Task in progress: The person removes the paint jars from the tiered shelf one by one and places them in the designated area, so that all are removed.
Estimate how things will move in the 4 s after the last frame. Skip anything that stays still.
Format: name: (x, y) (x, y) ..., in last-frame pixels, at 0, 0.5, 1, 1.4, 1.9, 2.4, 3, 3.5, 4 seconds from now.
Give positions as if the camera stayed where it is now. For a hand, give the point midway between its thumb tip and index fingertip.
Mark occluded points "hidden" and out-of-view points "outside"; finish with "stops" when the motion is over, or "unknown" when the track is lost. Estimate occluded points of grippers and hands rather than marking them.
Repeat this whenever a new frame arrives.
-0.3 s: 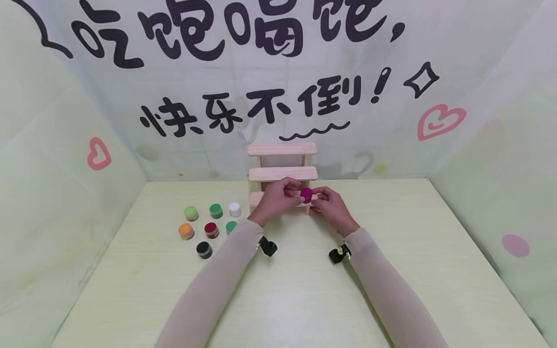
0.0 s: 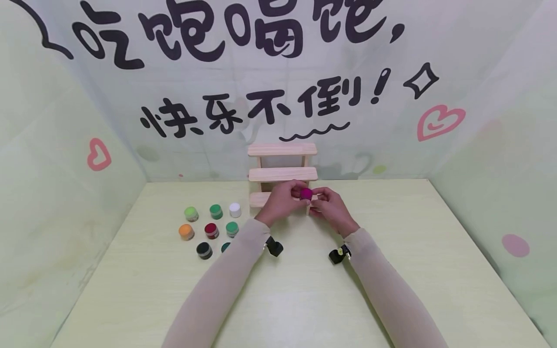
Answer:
magenta paint jar: (306, 194) (304, 194) (297, 196) (290, 197) (282, 203) (265, 208) (235, 218) (207, 227) (188, 237)
left hand: (310, 194) (310, 194) (301, 195) (295, 197) (286, 202) (269, 208) (238, 218) (210, 226) (191, 235)

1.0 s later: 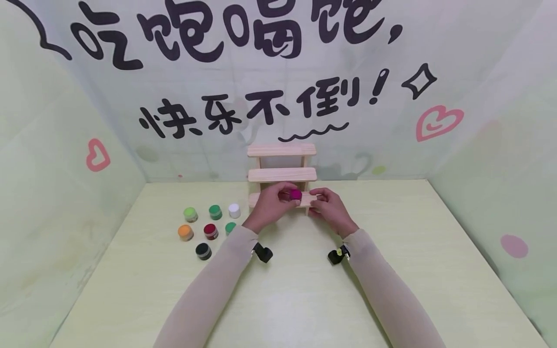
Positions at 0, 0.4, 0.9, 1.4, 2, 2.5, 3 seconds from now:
magenta paint jar: (296, 196) (289, 197) (281, 203) (264, 209) (234, 219) (206, 228) (187, 238)
left hand: (300, 196) (294, 198) (285, 203) (268, 208) (237, 218) (209, 227) (190, 236)

